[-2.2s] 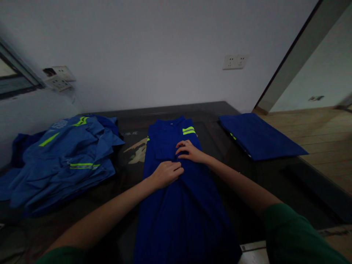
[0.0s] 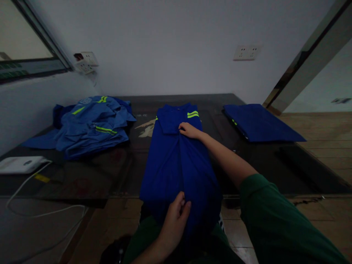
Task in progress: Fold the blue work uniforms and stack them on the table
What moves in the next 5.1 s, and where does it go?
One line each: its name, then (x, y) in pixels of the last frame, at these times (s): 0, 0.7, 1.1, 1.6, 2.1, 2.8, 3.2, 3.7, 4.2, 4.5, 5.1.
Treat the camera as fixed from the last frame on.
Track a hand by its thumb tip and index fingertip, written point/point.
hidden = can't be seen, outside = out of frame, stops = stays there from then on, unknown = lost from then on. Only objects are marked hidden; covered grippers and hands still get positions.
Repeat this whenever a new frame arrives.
left hand: (192, 205)/(189, 199) (186, 220)/(197, 213) (172, 202)/(176, 209) (169, 135)/(172, 132) (169, 136)/(172, 136) (173, 140)/(177, 134) (177, 142)/(183, 133) (187, 148)/(185, 135) (186, 148)/(186, 137) unknown
right hand: (180, 131)/(178, 131) (176, 131)/(176, 131) (176, 132)/(174, 128) (176, 132)/(174, 126) (176, 131)/(174, 126) (179, 140)/(176, 133) (184, 141)/(181, 133) (205, 151)/(209, 155) (216, 155)/(219, 162) (222, 205)/(221, 213) (217, 216)/(226, 221)

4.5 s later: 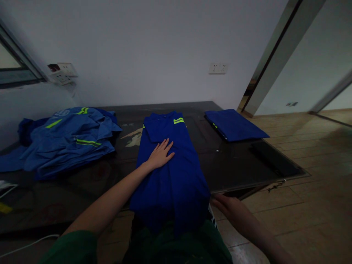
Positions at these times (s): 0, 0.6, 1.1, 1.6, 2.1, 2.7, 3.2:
dark blue work shirt: (168, 166) (170, 170) (170, 172) (170, 172) (171, 168) (170, 167) (170, 173)
right hand: (209, 200)/(210, 209) (207, 211)/(215, 215) (203, 206)/(196, 201) (203, 205)/(197, 203) (204, 208)/(200, 201) (213, 197)/(200, 197) (206, 219)/(192, 219)

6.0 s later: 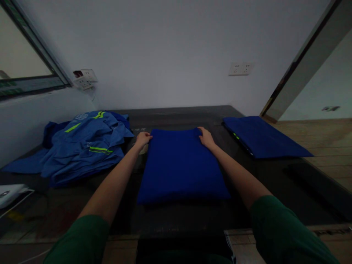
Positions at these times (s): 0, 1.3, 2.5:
left hand: (153, 137)/(152, 137) (179, 186)/(181, 170) (143, 161)/(147, 155)
right hand: (201, 135)/(198, 127) (184, 180)/(182, 166) (218, 176)/(210, 164)

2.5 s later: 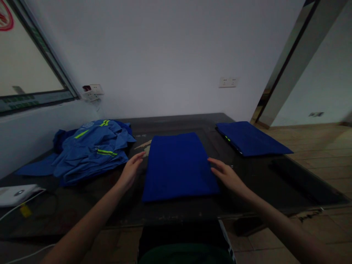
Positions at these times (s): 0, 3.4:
dark blue work shirt: (178, 166) (239, 132)
left hand: (146, 159)/(149, 154) (132, 132)/(132, 125)

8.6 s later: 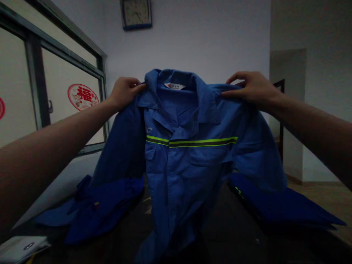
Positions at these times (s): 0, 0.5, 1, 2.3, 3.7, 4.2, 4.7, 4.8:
light blue work shirt: (179, 161) (192, 129) (180, 184) (183, 215) (183, 214) (182, 203) (181, 205) (182, 208)

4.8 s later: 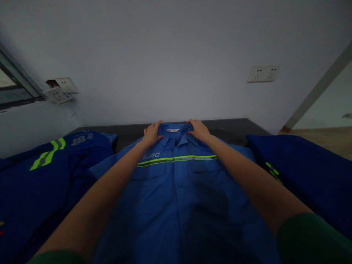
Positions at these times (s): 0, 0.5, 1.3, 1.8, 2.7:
light blue work shirt: (178, 195) (178, 200) (178, 200) (178, 201) (181, 205)
left hand: (163, 136)/(162, 124) (168, 146)/(166, 139) (170, 151)/(174, 148) (171, 150)/(174, 151) (171, 161)/(173, 152)
right hand: (189, 134)/(187, 123) (187, 143)/(187, 137) (182, 154)/(179, 149) (184, 150)/(180, 148) (177, 163)/(175, 155)

